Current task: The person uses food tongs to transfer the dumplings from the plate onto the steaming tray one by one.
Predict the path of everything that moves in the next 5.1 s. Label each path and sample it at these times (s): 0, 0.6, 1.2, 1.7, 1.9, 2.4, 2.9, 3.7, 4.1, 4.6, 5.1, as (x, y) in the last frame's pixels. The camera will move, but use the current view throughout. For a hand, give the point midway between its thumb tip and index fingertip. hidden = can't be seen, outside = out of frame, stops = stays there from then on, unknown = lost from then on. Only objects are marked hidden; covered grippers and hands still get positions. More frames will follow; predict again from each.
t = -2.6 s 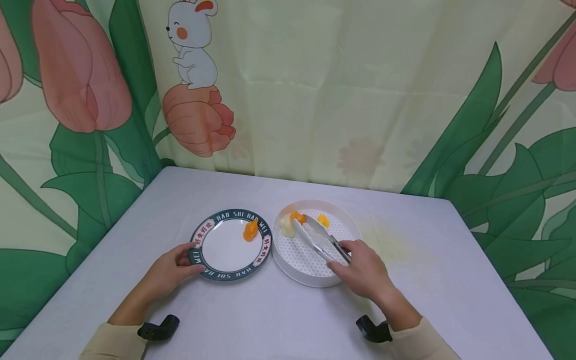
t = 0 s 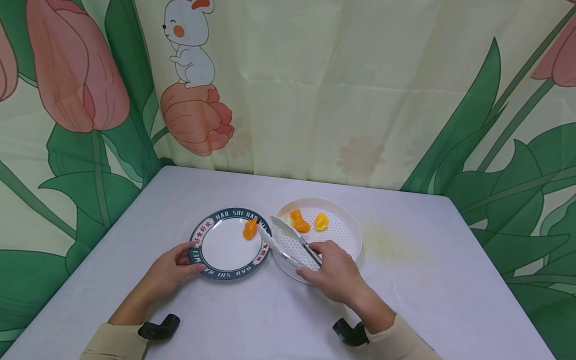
metal food tongs with white tips: (291, 244) (272, 247) (264, 248) (262, 249) (262, 246) (260, 245) (253, 249) (254, 250) (258, 249) (263, 244) (282, 240)
orange dumpling: (249, 230) (249, 230) (249, 230) (249, 230) (249, 230) (247, 230) (240, 235) (238, 236) (237, 234) (236, 228) (252, 220)
right hand: (305, 259) (287, 261) (278, 265) (275, 263) (274, 261) (273, 261) (270, 263) (271, 265) (273, 264) (277, 259) (295, 254)

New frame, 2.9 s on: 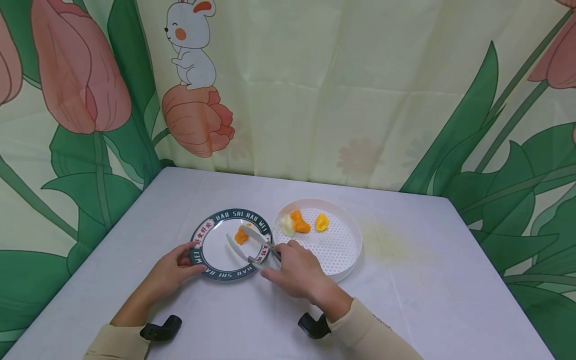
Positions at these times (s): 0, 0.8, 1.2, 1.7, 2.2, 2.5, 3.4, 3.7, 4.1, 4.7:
metal food tongs with white tips: (255, 249) (255, 251) (259, 249) (265, 244) (283, 240) (295, 238) (327, 232) (336, 234) stops
orange dumpling: (242, 235) (239, 237) (239, 234) (238, 229) (254, 221) (266, 218) (299, 210) (309, 211) (310, 213) (310, 218)
right hand: (271, 263) (272, 265) (274, 264) (278, 259) (296, 254) (307, 252) (342, 247) (350, 248) stops

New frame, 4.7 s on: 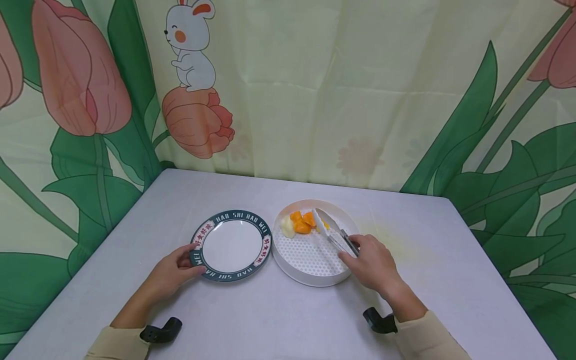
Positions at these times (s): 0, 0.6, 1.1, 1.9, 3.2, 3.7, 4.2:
metal food tongs with white tips: (335, 233) (324, 236) (307, 243) (279, 260) (265, 268) stops
right hand: (349, 247) (338, 250) (321, 260) (295, 276) (281, 285) (281, 288) (282, 292)

